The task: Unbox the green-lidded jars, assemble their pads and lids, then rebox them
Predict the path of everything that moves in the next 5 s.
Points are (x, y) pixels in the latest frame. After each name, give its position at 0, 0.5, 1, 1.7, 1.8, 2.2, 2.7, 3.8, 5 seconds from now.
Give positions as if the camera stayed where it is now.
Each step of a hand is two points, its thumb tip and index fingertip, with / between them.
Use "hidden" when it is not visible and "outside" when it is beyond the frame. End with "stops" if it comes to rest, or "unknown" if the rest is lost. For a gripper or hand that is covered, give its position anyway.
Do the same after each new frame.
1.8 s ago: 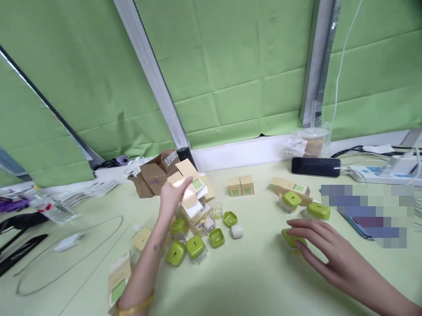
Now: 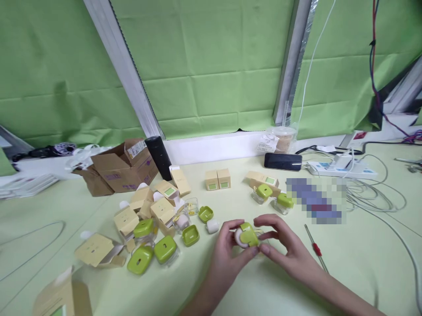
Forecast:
green jar lid: (248, 234) (256, 234) (252, 241) (263, 256) (272, 235) (274, 218) (255, 239) (251, 247) (260, 239)
clear jar base: hidden hidden hidden (249, 243) (249, 243) (249, 243) (249, 243) hidden (255, 251)
white cylindrical pad: (239, 237) (253, 246) (250, 254) (249, 261) (241, 247) (261, 242) hidden hidden hidden
left hand: (256, 248)/(245, 225) (252, 245)/(249, 227) (259, 252)/(252, 230) (258, 272)/(247, 223) (252, 260)/(244, 224) (271, 256)/(264, 232) (254, 236)/(249, 238) (259, 244)/(254, 244) (260, 259)/(249, 224)
right hand: (260, 243)/(255, 227) (263, 253)/(265, 235) (261, 256)/(249, 235) (265, 270)/(250, 239) (268, 249)/(263, 221) (269, 228)/(270, 206) (259, 257)/(251, 221) (259, 247)/(254, 244) (262, 255)/(251, 231)

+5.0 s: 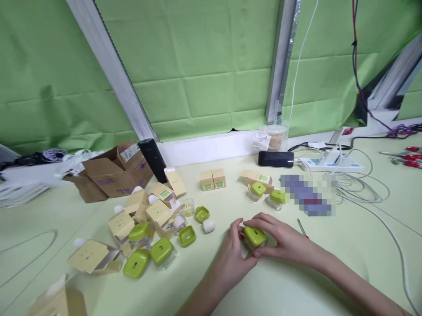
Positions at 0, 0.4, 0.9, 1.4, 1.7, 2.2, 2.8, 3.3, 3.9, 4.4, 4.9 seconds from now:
tan carton with green label: (219, 178) (219, 178) (219, 178) (217, 181) (228, 198) (250, 238) (235, 227) (232, 220) (220, 215) (232, 223) (231, 227)
green jar lid: (255, 236) (254, 239) (202, 194) (196, 195) stops
clear jar base: (251, 248) (250, 250) (217, 221) (197, 203) stops
green jar lid: hidden hidden hidden hidden hidden hidden hidden hidden (265, 214) (256, 222) (256, 222)
clear jar base: hidden hidden hidden hidden hidden hidden hidden hidden (263, 225) (256, 238) (256, 238)
left hand: (256, 255)/(244, 222) (250, 267)/(238, 226) (240, 263)/(239, 257) (240, 262)/(239, 255) (234, 238)/(223, 214) (239, 252)/(247, 225) (227, 238)/(237, 221) (228, 237)/(237, 247) (223, 226)/(214, 212) (223, 219)/(232, 213) (228, 223)/(231, 216)
right hand: (257, 251)/(245, 228) (254, 254)/(242, 231) (197, 201)/(198, 191) (213, 180)/(213, 174) (233, 206)/(232, 191) (255, 237)/(247, 226) (255, 249)/(249, 243) (253, 232)/(246, 221) (269, 207)/(267, 211) (257, 240)/(250, 216) (254, 247)/(245, 228)

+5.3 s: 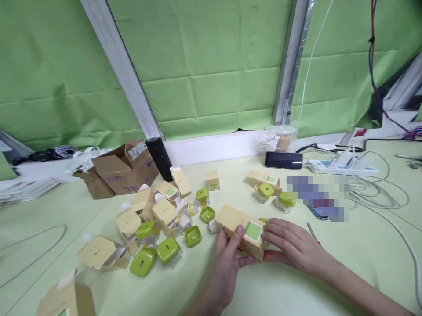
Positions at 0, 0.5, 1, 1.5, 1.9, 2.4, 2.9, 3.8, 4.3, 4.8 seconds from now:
tan carton with green label: (243, 231) (242, 231) (245, 236) (234, 221) (235, 224) (246, 244) (230, 171) (232, 174) stops
green jar lid: (263, 221) (263, 221) (263, 221) (263, 221) (263, 221) (263, 221) (263, 221) (253, 239) (267, 249) (253, 238)
clear jar base: (265, 240) (265, 240) (265, 240) (265, 240) (265, 240) (265, 240) (265, 240) (252, 247) hidden hidden
white cylindrical pad: hidden hidden hidden hidden hidden hidden hidden hidden (255, 247) (243, 234)
left hand: (240, 228)/(240, 221) (239, 227)/(241, 222) (246, 230)/(245, 227) (232, 222)/(230, 216) (236, 224)/(210, 215) (244, 229)/(221, 216) (246, 233)/(240, 226) (262, 257)/(254, 237) (270, 253)/(258, 229) (249, 234)/(242, 222)
right hand: (267, 251)/(260, 237) (267, 253)/(262, 240) (265, 261)/(263, 244) (265, 260)/(260, 242) (262, 252)/(257, 251) (255, 236)/(249, 224) (227, 165)/(228, 160) (257, 232)/(262, 238) (273, 225)/(274, 235) (260, 250)/(254, 229)

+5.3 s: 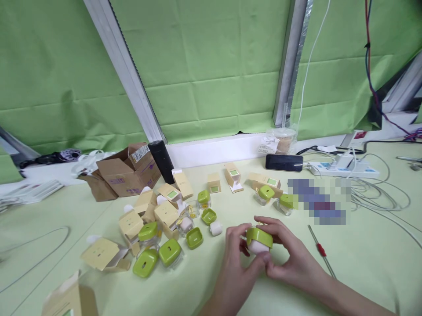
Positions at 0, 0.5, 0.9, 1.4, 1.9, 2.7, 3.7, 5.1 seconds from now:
green jar lid: (259, 237) (260, 252) (268, 254) (274, 215) (258, 232) (254, 245) (254, 245) (255, 234)
clear jar base: hidden hidden hidden (248, 234) (248, 234) (248, 234) (248, 234) (252, 250)
white cylindrical pad: (258, 248) (258, 265) (263, 270) (247, 232) hidden hidden hidden hidden
left hand: (263, 256)/(250, 230) (268, 262)/(253, 234) (278, 279)/(253, 232) (251, 239)/(247, 223) (258, 240)/(257, 242) (260, 244)/(258, 248) (260, 246)/(260, 251) (253, 259)/(249, 235)
right hand: (267, 257)/(257, 233) (269, 270)/(259, 248) (280, 265)/(259, 241) (277, 207)/(269, 204) (263, 240)/(255, 222) (261, 238)/(257, 242) (261, 238)/(259, 243) (265, 246)/(254, 231)

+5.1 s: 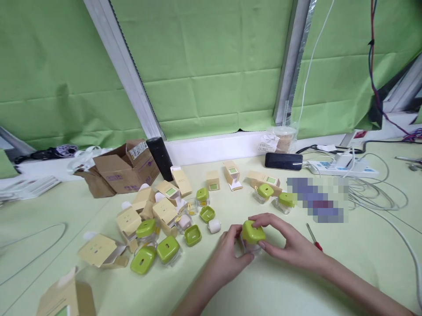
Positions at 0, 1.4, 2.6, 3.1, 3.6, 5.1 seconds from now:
tan carton with green label: (213, 181) (220, 172) (240, 227) (250, 214) (220, 211) (230, 224)
green jar lid: (253, 232) (213, 192) stops
clear jar base: (251, 248) (215, 200) stops
green jar lid: hidden hidden hidden (269, 243) (272, 227) (268, 224)
left hand: (251, 256)/(248, 233) (243, 244)/(232, 230) (227, 236)/(246, 226) (239, 226)/(263, 228) (226, 214)/(216, 198) (238, 227)/(229, 209)
right hand: (263, 244)/(253, 229) (218, 177)/(218, 165) (262, 240)/(251, 222) (264, 229)/(254, 219) (267, 233)/(260, 221) (261, 248)/(256, 224)

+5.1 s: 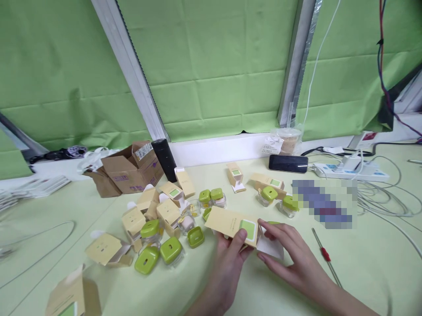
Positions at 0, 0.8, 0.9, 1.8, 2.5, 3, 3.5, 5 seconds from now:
tan carton with green label: (233, 226) (242, 245) (240, 244) (223, 168) (212, 177) stops
green jar lid: (272, 226) (272, 226) (273, 227) (275, 230) (267, 233) (267, 220) (254, 227) (251, 230)
clear jar base: hidden (276, 242) (276, 241) (271, 239) (265, 242) (255, 243) (255, 248) hidden
left hand: (241, 230)/(232, 211) (245, 228)/(226, 214) (241, 226)/(223, 212) (224, 165)/(215, 159) (261, 232)/(247, 198) (267, 263)/(252, 226) (255, 240)/(250, 223) (252, 240)/(244, 225)
right hand: (264, 252)/(259, 227) (263, 252)/(270, 243) (264, 250)/(264, 238) (281, 241)/(271, 228) (270, 229)/(269, 233) (275, 213)/(270, 212) (260, 239)/(255, 216) (261, 248)/(253, 227)

